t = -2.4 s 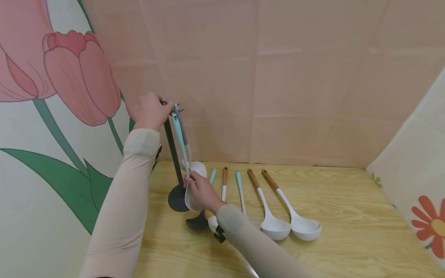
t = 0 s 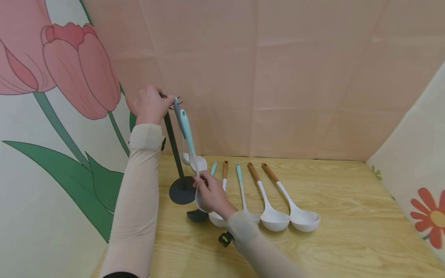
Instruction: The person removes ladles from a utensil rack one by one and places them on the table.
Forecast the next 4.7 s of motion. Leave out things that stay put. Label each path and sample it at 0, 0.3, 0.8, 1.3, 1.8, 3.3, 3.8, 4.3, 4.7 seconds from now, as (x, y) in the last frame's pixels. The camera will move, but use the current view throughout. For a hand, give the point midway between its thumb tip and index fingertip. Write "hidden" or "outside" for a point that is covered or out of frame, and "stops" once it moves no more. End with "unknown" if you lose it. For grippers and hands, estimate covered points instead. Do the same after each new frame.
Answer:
light gray ladle with turquoise handle: (195, 162) (203, 167) (227, 165) (257, 163) (284, 167) (309, 191) (305, 193) stops
right hand: (202, 179) (212, 181) (236, 181) (265, 179) (293, 179) (324, 199) (319, 201) stops

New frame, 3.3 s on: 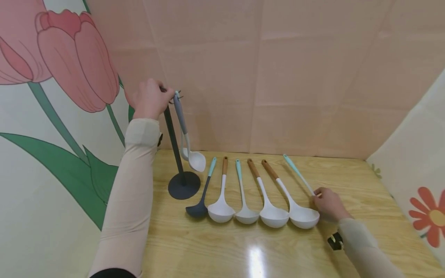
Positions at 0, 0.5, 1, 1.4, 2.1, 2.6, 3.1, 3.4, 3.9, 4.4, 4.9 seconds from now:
right hand: (323, 197) (319, 198) (319, 199) (319, 199) (320, 194) (298, 185) (259, 178) (236, 175) (211, 166) (203, 158) (197, 158)

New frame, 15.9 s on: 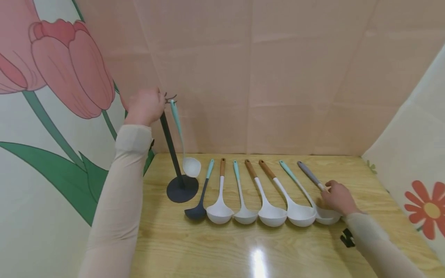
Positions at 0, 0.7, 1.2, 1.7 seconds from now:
right hand: (334, 189) (317, 181) (293, 180) unknown

